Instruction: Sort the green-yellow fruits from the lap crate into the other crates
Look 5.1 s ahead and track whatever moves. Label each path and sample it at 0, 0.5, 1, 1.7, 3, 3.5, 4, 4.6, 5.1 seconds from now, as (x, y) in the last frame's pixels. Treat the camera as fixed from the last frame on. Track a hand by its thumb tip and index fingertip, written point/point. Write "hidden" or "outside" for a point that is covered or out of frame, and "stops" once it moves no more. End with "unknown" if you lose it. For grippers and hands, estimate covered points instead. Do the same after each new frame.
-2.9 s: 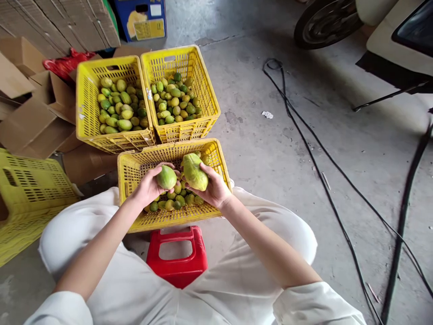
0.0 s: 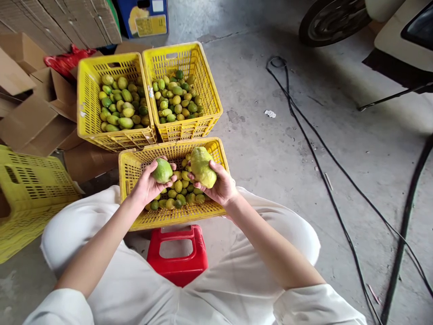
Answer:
small light green fruit: (162, 171) (165, 170) (163, 166) (139, 177) hidden hidden hidden hidden hidden
large bumpy yellow-green fruit: (202, 167) (197, 167) (198, 160) (133, 112) hidden hidden hidden hidden hidden
smooth yellow lemon: hidden hidden hidden hidden hidden hidden (174, 209) (167, 178) (167, 172)
small dark green fruit: hidden hidden hidden hidden hidden (179, 202) (176, 202) (205, 169) (207, 174)
left hand: (161, 162)/(164, 160) (164, 161)/(168, 159) (159, 163)/(160, 157) (139, 167)/(137, 170) (182, 177)/(175, 172) (184, 202)/(178, 197) (185, 195)/(180, 193) (175, 178)/(175, 170) (171, 170)/(174, 158)
right hand: (206, 160)/(195, 158) (204, 168)/(194, 153) (205, 165)/(195, 148) (149, 110)/(144, 111) (261, 207)/(251, 201) (266, 201)/(259, 200) (193, 212)/(186, 193) (203, 172)/(202, 159) (198, 169)/(201, 166)

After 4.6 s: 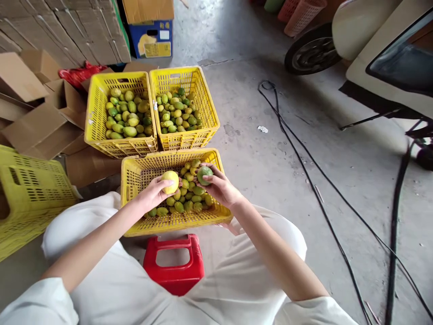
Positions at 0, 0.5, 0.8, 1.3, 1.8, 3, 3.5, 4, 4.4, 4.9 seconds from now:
smooth yellow lemon: (170, 182) (171, 176) (172, 172) (171, 166) (174, 175) (176, 180) stops
left hand: (177, 183)/(177, 175) (175, 174)/(177, 164) (169, 163)/(177, 163) (169, 159)/(172, 154) (176, 169)/(178, 163) (172, 171)/(182, 167) (182, 180)/(180, 171) (174, 168)/(176, 170) (170, 170)/(179, 166) (173, 170)/(180, 171)
right hand: (203, 178)/(202, 167) (199, 174)/(202, 173) (206, 169)/(203, 160) (205, 170)/(201, 163) (205, 165)/(204, 165) (198, 168)/(197, 171) (197, 171)/(197, 172) (199, 171)/(198, 166) (199, 170)/(197, 164) (200, 166)/(198, 167)

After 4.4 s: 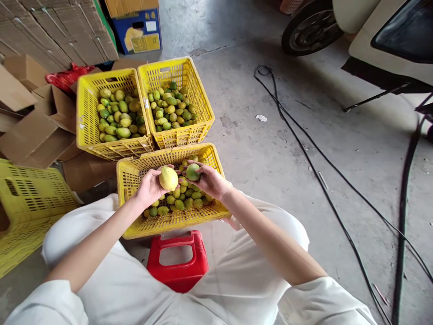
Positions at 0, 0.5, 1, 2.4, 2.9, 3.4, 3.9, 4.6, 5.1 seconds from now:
left hand: (163, 171)/(172, 166) (166, 171)/(174, 171) (166, 170)/(174, 171) (166, 169)/(171, 166) (168, 171)/(173, 166) (171, 174)/(175, 171) stops
right hand: (193, 169)/(190, 162) (193, 165)/(192, 165) (188, 170)/(193, 168) (193, 164)/(190, 159) (195, 158)/(193, 162) (190, 170)/(193, 166) (189, 165)/(187, 162) (187, 169)/(190, 166) (193, 165)/(187, 158)

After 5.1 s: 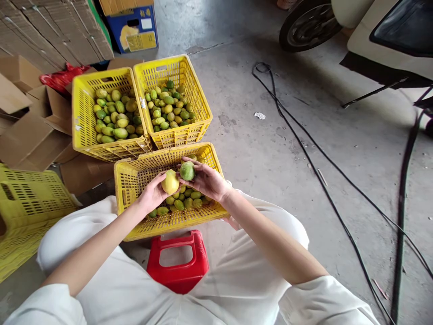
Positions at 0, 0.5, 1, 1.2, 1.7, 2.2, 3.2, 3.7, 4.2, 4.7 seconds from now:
small dark green fruit: (187, 171) (192, 169) (197, 175) (192, 167) (199, 171) (201, 172) (193, 171) (193, 173) (195, 180) (193, 178)
right hand: (190, 166)/(185, 159) (192, 162)/(188, 161) (191, 164)/(191, 164) (193, 163)/(190, 158) (194, 158)/(193, 162) (193, 163)/(200, 164) (191, 165)/(190, 162) (189, 167)/(189, 164) (184, 169)/(185, 172) (184, 175)/(187, 169)

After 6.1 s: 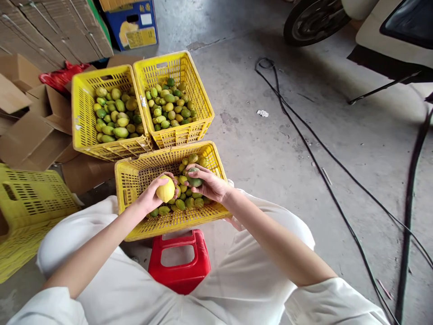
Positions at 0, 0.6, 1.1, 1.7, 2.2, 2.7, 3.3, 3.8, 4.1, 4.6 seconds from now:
smooth yellow lemon: (165, 189) (164, 185) (167, 178) (168, 178) (163, 180) (164, 181) (168, 178) (168, 194) (168, 195) (98, 110)
small dark green fruit: (194, 179) (199, 175) (196, 166) (194, 167) (202, 172) (197, 173) (193, 170) (192, 126) hidden hidden
left hand: (169, 179)/(171, 177) (168, 175)/(171, 175) (158, 173)/(168, 169) (161, 173)/(168, 165) (158, 173)/(164, 171) (163, 174)/(164, 171) (163, 173)/(167, 169) (170, 186)/(170, 186) (171, 187)/(170, 188) (69, 136)/(100, 127)
right hand: (187, 174)/(189, 169) (190, 169)/(193, 166) (194, 161)/(192, 159) (197, 163)/(192, 156) (197, 160)/(196, 162) (190, 171)/(191, 165) (193, 165)/(195, 164) (214, 142)/(204, 139) (210, 151)/(204, 148) (208, 157)/(208, 153)

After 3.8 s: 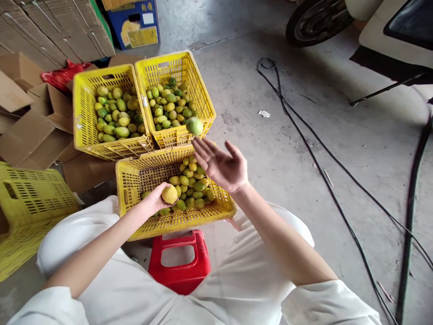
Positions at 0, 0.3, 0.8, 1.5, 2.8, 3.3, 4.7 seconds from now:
smooth yellow lemon: (169, 194) (169, 195) (100, 110) (95, 120) stops
plump yellow lemon: hidden hidden hidden hidden (164, 199) (161, 204) (105, 261)
left hand: (172, 186)/(171, 186) (172, 188)/(172, 188) (71, 136)/(102, 127) (119, 158)/(130, 153) (135, 170)/(140, 168) (139, 175)/(141, 172) (145, 208)/(149, 191)
right hand: (217, 143)/(206, 140) (212, 152)/(206, 149) (210, 157)/(210, 154) (204, 172)/(203, 169) unknown

